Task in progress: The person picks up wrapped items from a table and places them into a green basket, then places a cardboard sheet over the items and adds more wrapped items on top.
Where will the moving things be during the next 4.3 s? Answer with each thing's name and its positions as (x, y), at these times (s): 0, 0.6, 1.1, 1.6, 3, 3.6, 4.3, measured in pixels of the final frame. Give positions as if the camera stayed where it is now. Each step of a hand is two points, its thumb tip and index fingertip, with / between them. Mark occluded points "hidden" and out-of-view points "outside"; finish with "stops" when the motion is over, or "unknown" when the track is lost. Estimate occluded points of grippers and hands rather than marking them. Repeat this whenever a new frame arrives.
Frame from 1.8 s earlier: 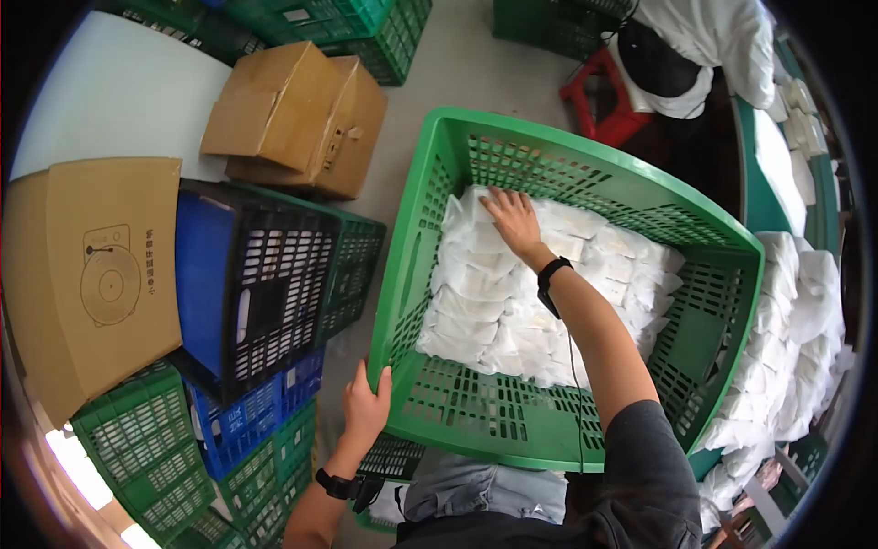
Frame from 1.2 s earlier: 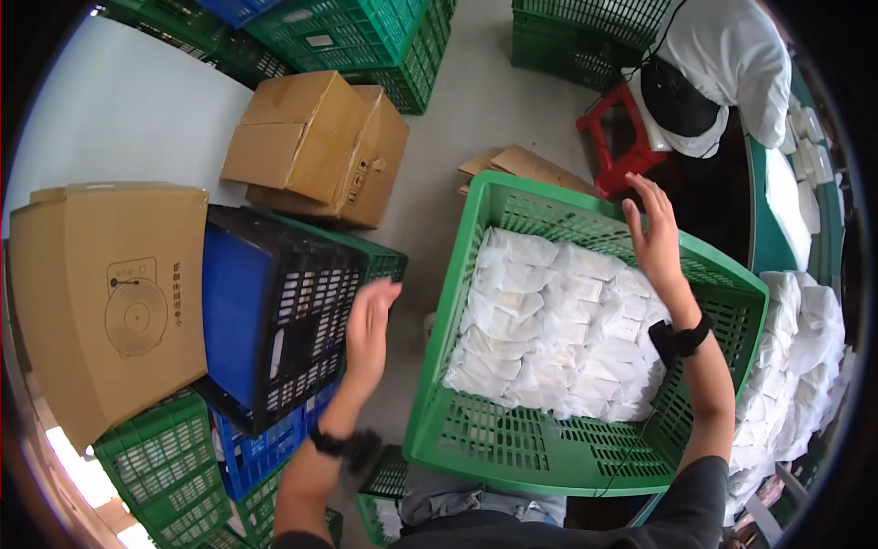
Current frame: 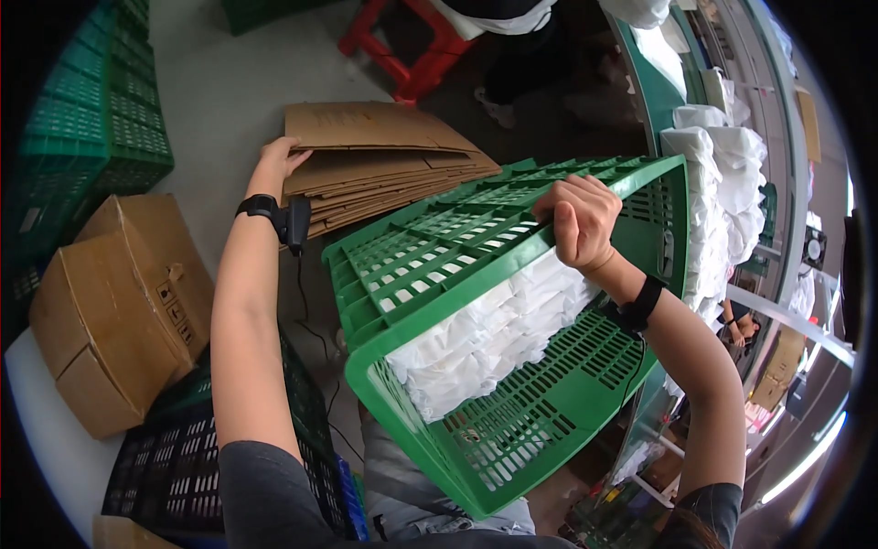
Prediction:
green plastic basket: (514, 323) (646, 345) stops
cardboard sheet with warning label: (377, 128) (356, 140) (634, 467) (643, 378) (604, 284) hidden hidden
left hand: (302, 137)/(301, 141) (275, 406)/(255, 352) outside/(516, 536) (511, 456)/(507, 438) (494, 403)/(488, 380) unknown
right hand: (560, 197)/(554, 215) (514, 288)/(537, 213) (661, 445)/(655, 418) (701, 386)/(694, 377) (768, 483)/(758, 496) (765, 460)/(757, 466) (696, 378)/(701, 362)

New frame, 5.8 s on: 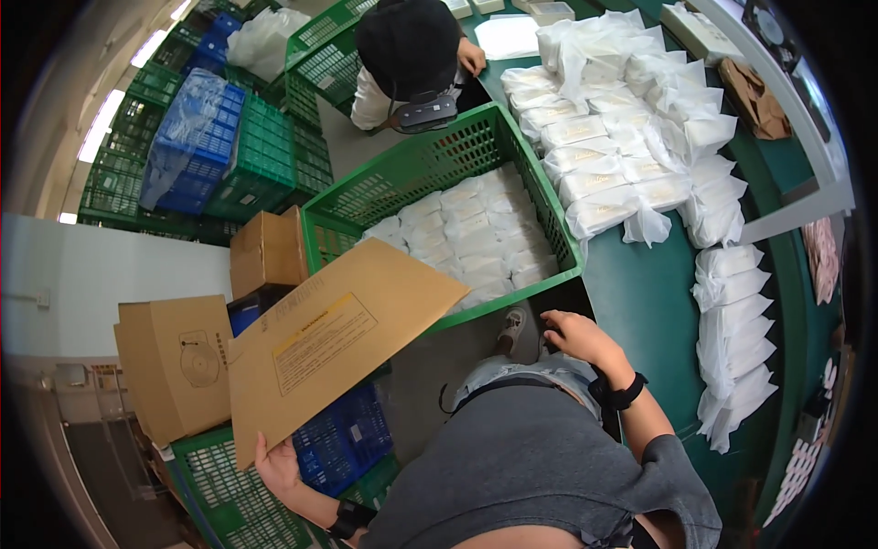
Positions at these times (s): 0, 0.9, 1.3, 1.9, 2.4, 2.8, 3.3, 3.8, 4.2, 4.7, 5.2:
cardboard sheet with warning label: (329, 336) (365, 259) (295, 313) (161, 474) outside (176, 547) (174, 518) (179, 495) (173, 489) (169, 483) (165, 445)
left hand: (255, 432)/(258, 416) (270, 342)/(278, 327) (228, 429)/(231, 410) (210, 544)/(196, 541) outside outside (215, 545)/outside (212, 516)/(215, 539) (206, 506)/(212, 531) (202, 499)/(207, 523) (205, 504)/(193, 506)

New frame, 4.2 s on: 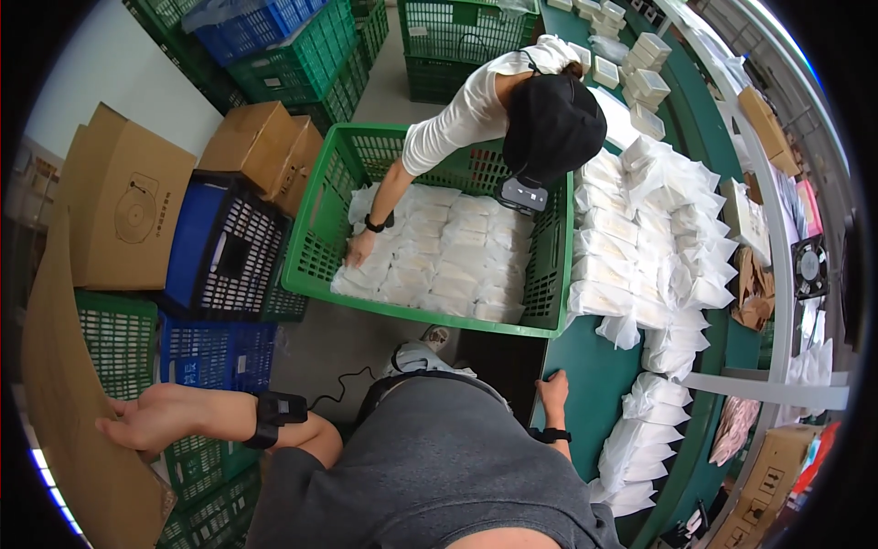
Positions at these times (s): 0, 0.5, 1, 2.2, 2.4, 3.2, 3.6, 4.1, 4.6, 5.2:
cardboard sheet with warning label: (71, 398) (69, 388) (76, 320) (265, 300) (262, 295) (290, 296) (344, 274) (438, 243) (466, 246) (466, 246)
left hand: (97, 419)/(91, 447) (94, 407)/(88, 434) (92, 408)/(75, 402) (154, 382)/(157, 360) (150, 377)/(152, 354) (162, 361)/(166, 338) (223, 331)/(225, 309) (359, 271)/(369, 267) (393, 258)/(400, 261) (628, 366)/(627, 356)
right hand: (540, 382)/(553, 380) (542, 382)/(552, 378) (539, 381)/(552, 378) (536, 379)/(550, 374) (535, 380)/(550, 374) (533, 379)/(545, 373) (533, 379)/(544, 374) (533, 382)/(545, 377) (521, 384)/(526, 385) (603, 515)/(601, 534)

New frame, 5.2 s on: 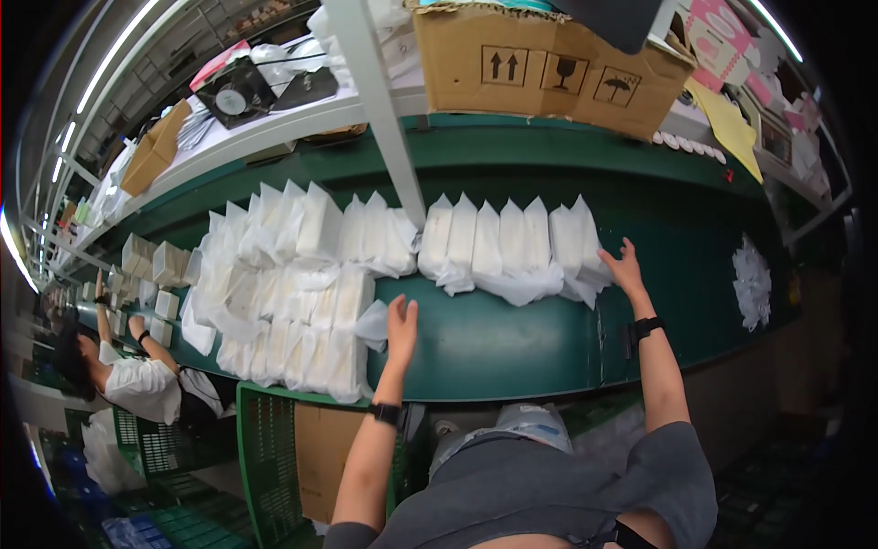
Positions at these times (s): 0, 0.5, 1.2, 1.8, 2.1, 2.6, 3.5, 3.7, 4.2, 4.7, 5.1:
long row of white wrapped items: (512, 247) (519, 258) (525, 284) (342, 399) (258, 523) (305, 498) (345, 458) (336, 442) (338, 429) (332, 421) (337, 415)
left hand: (411, 303)/(405, 297) (436, 287)/(432, 286) (435, 298)/(446, 298) (231, 440)/(234, 419) outside (275, 529)/(277, 520) (314, 488)/(325, 477) (297, 446)/(304, 440) (340, 453)/(345, 446) (383, 441)/(377, 441) (342, 452)/(344, 449)
right hand: (601, 253)/(626, 239) (580, 246)/(587, 239) (593, 247)/(581, 251) (467, 296)/(445, 304) (321, 399)/(308, 411) (325, 419)/(328, 441) (379, 408)/(398, 418) (386, 419)/(398, 433) (390, 420)/(401, 428) (382, 434)/(391, 434) (392, 416)/(372, 408)

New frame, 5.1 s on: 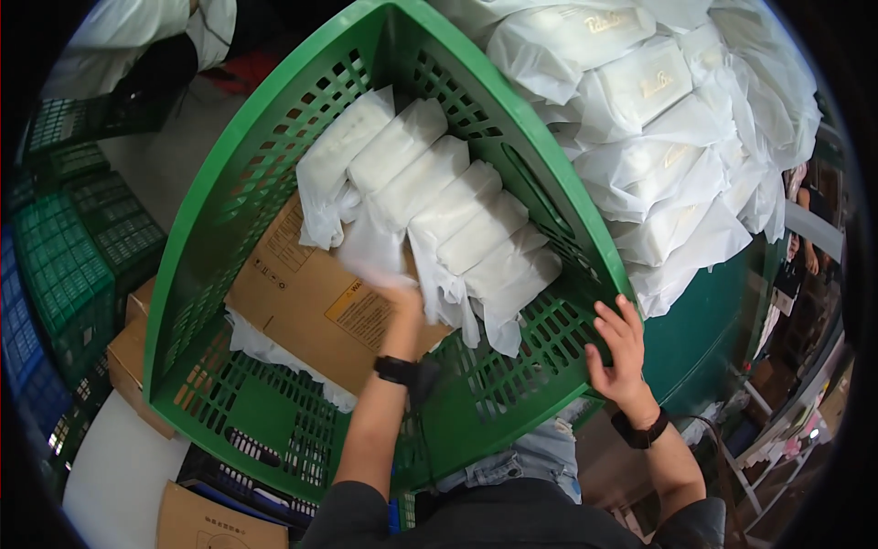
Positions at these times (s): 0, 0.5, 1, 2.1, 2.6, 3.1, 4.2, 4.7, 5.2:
short row of white wrapped items: (652, 172) (652, 172) (652, 172) (633, 192) (706, 268) (369, 440) (414, 323) stops
white wrapped item: (569, 41) (569, 41) (569, 41) (569, 41) (569, 41) (569, 41) (583, 110) (713, 184) (584, 203)
white wrapped item: outside outside outside outside outside outside outside outside (260, 319)
left hand: (364, 254)/(356, 239) (331, 200)/(339, 181) (425, 294)/(421, 281) (606, 93)/(548, 75) (750, 176)/(682, 119) (225, 462)/(189, 396) (433, 111)/(433, 80) (502, 26)/outside (282, 369)/(224, 338)
right hand: (603, 341)/(606, 317) (598, 347)/(589, 337) (585, 341)/(583, 331) (631, 236)/(627, 209) (678, 303)/(664, 276) (467, 409)/(428, 354) (604, 78)/(555, 29) (744, 149)/(755, 82) (676, 206)/outside

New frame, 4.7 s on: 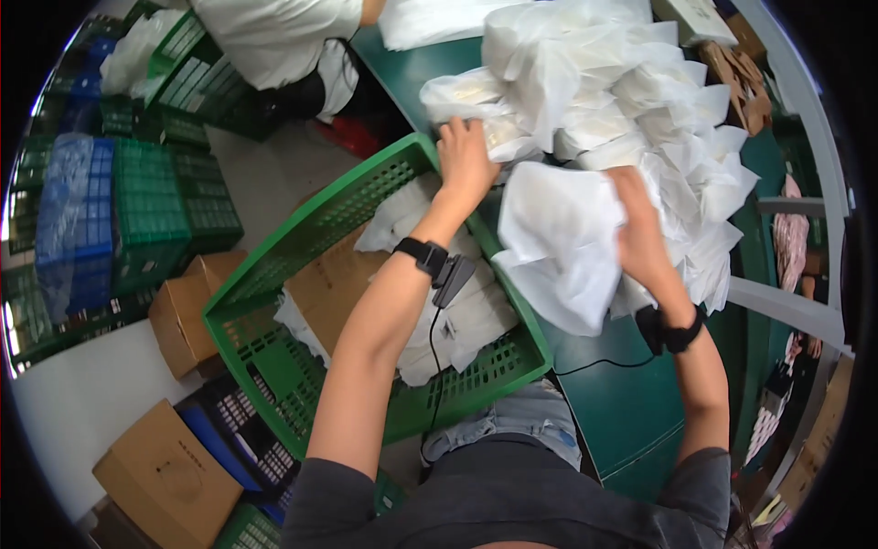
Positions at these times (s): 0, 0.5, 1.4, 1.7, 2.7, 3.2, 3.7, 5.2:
white wrapped item: (562, 240) (441, 227) (379, 279) (379, 279) (379, 279) (379, 279) (379, 279) hidden
white wrapped item: (499, 135) (334, 265) (371, 251) (371, 258) (369, 253) (369, 253) (369, 253) hidden
white wrapped item: (460, 93) (460, 93) (460, 93) (445, 116) (360, 236) (362, 230) (362, 230) hidden
left hand: (489, 157)/(474, 119) (330, 301)/(309, 271) (354, 275)/(340, 265) (359, 277)/(357, 271) (364, 265)/(343, 253) (422, 319)/(406, 292) (416, 346)/(404, 313) (479, 290)/(483, 267)
right hand: (596, 219)/(600, 174) (464, 227)/(462, 161) (459, 111)/(423, 66) (478, 114)/(454, 80) (377, 257)/(365, 230) (431, 419)/(426, 411) (460, 408)/(456, 396) (654, 327)/(679, 313)

